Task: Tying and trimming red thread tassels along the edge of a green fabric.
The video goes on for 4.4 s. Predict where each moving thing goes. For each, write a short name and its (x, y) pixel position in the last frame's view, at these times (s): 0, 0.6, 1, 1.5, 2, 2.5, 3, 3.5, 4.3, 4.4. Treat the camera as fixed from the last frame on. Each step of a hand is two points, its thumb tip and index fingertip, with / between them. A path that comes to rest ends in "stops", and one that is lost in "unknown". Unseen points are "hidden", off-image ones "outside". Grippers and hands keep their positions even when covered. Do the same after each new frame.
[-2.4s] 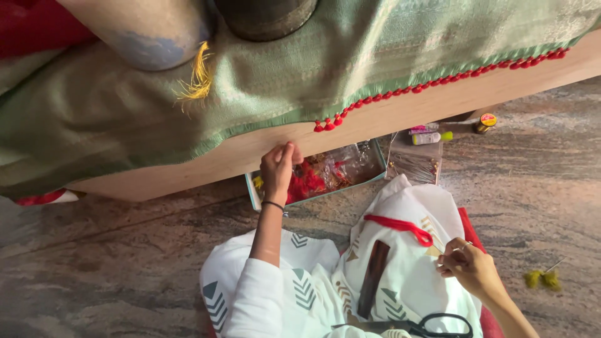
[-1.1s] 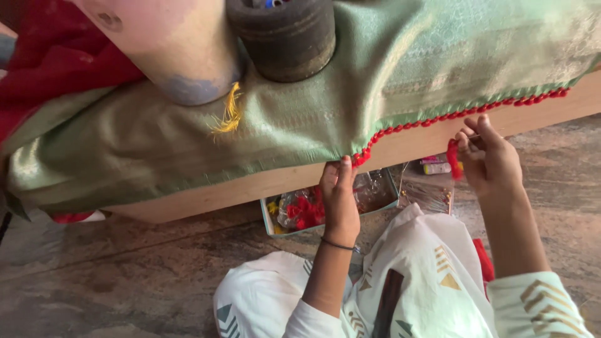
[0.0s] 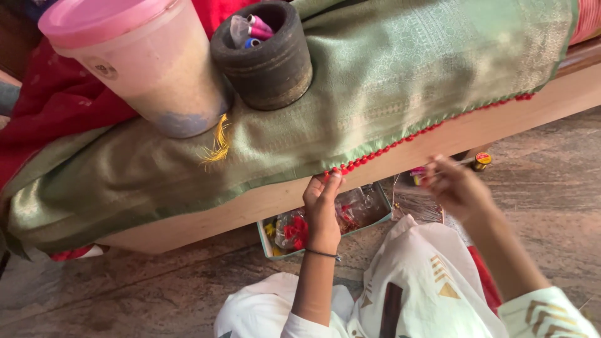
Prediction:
red thread bundle with needle: (427, 177) (351, 203) (378, 209) (372, 216) (343, 209) (344, 212) (337, 210) stops
left hand: (337, 174)/(339, 171) (342, 173)/(344, 173) (331, 175)/(335, 171) (302, 176)/(315, 170) (318, 179)/(322, 176) (313, 178)/(314, 190) (315, 179)/(318, 188) (315, 175)/(326, 184) (312, 177)/(321, 182) (312, 178)/(320, 181)
right hand: (439, 159)/(434, 159) (354, 177)/(356, 178) (372, 184)/(371, 180) (365, 199)/(360, 188) (335, 189)/(334, 187) stops

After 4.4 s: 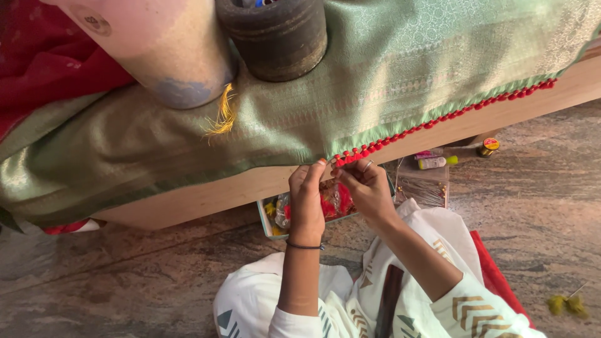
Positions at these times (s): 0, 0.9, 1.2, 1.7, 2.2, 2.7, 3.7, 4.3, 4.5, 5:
red thread bundle with needle: (344, 193) (347, 187) (345, 183) (350, 188) (339, 174) (344, 181) (363, 99) (359, 82) (372, 97) (350, 212)
left hand: (319, 161)/(328, 165) (329, 162)/(325, 157) (328, 164)/(328, 164) (330, 165)/(330, 166) (351, 166)/(346, 150) (338, 158)/(348, 152) (332, 167)/(352, 159) (345, 170)/(347, 156) (343, 170)/(336, 151) (333, 173)/(324, 178)
right hand: (338, 171)/(336, 172) (341, 156)/(342, 150) (339, 153)/(339, 148) (333, 158)/(331, 151) (355, 162)/(353, 156) (346, 137)/(345, 139) outside outside outside (366, 289)/(371, 291)

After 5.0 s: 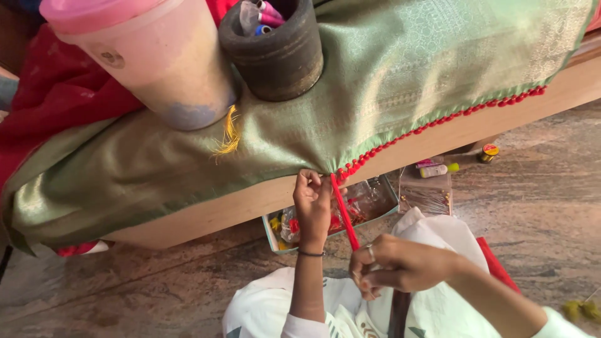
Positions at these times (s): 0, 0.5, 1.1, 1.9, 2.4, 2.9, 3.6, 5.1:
red thread bundle with needle: (345, 212) (332, 187) (330, 200) (325, 235) (379, 266) (368, 222) (446, 206) (421, 236)
brown comb: (399, 315) (399, 315) (399, 315) (399, 315) (399, 315) (401, 282) (454, 301) (453, 243)
left hand: (327, 176)/(319, 182) (327, 178)/(318, 185) (322, 174)/(329, 175) (303, 197)/(314, 198) (377, 275)/(382, 268) (377, 216)/(381, 214) (424, 211)/(433, 213) (390, 262)/(398, 261)
right hand: (362, 283)/(366, 285) (338, 191)/(336, 200) (337, 182)/(331, 186) (356, 261)/(348, 262) (383, 268)/(390, 270) (397, 297)/(388, 290) (413, 310)/(416, 312) (436, 258)/(426, 244)

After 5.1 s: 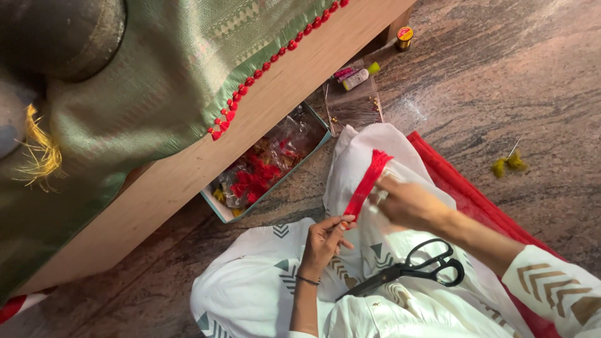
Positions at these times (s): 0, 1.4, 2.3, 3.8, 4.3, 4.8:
red thread bundle with needle: (367, 185) (353, 195) (351, 195) (267, 195) (264, 177) (254, 180)
brown comb: (385, 192) (391, 176) (389, 166) (290, 331) stops
left hand: (344, 223)/(352, 218) (327, 226)/(329, 214) (327, 226)/(324, 217) (208, 162)/(214, 153) (213, 145)/(226, 143) (208, 152)/(218, 148)
right hand: (386, 203)/(373, 193) (388, 185)/(374, 174) (384, 164)/(381, 156) (261, 159)/(257, 159) (245, 151)/(241, 149) (238, 154)/(234, 149)

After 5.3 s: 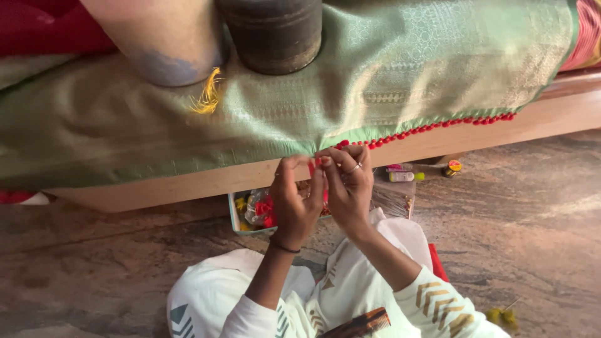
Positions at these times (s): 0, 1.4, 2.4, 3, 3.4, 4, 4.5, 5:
red thread bundle with needle: (318, 178) (328, 97) (356, 191) (314, 199) (313, 186) (321, 192) (326, 196) (320, 197)
left hand: (318, 168)/(307, 157) (306, 160)/(324, 149) (315, 166)/(303, 155) (312, 171)/(295, 178) (311, 180)/(303, 185) (317, 168)/(318, 168) (317, 180)/(316, 163) (323, 163)/(330, 170)
right hand: (325, 158)/(321, 153) outside (454, 184)/(433, 197) (317, 250)/(318, 251) (314, 166)/(311, 181) (321, 185)/(316, 174) (325, 176)/(317, 181) (329, 183)/(321, 188)

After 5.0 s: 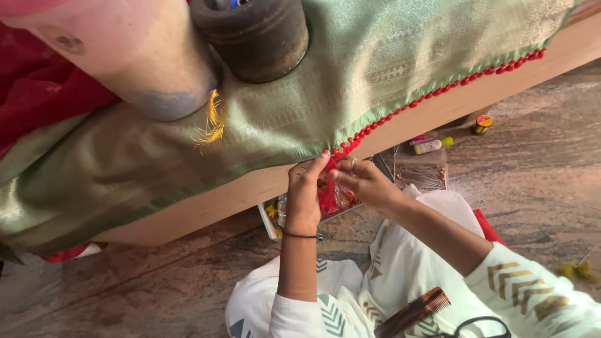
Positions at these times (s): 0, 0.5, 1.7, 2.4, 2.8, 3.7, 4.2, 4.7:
red thread bundle with needle: (329, 188) (335, 185) (326, 188) (325, 185) (333, 190) (339, 196) (329, 186) (327, 191)
brown comb: (412, 314) (394, 327) (357, 170) (382, 179) (381, 175) (391, 196) (395, 312) (395, 312)
left hand: (323, 155)/(333, 160) (317, 159)/(327, 160) (313, 162)/(323, 161) (320, 162)/(324, 158) (317, 163)/(322, 159) (321, 163)/(331, 163) stops
right hand: (335, 172)/(329, 178) (409, 314)/(403, 313) (361, 166)/(343, 160) (351, 158)/(345, 164) (348, 167)/(342, 175) (367, 188)/(353, 187) outside/(303, 331) outside

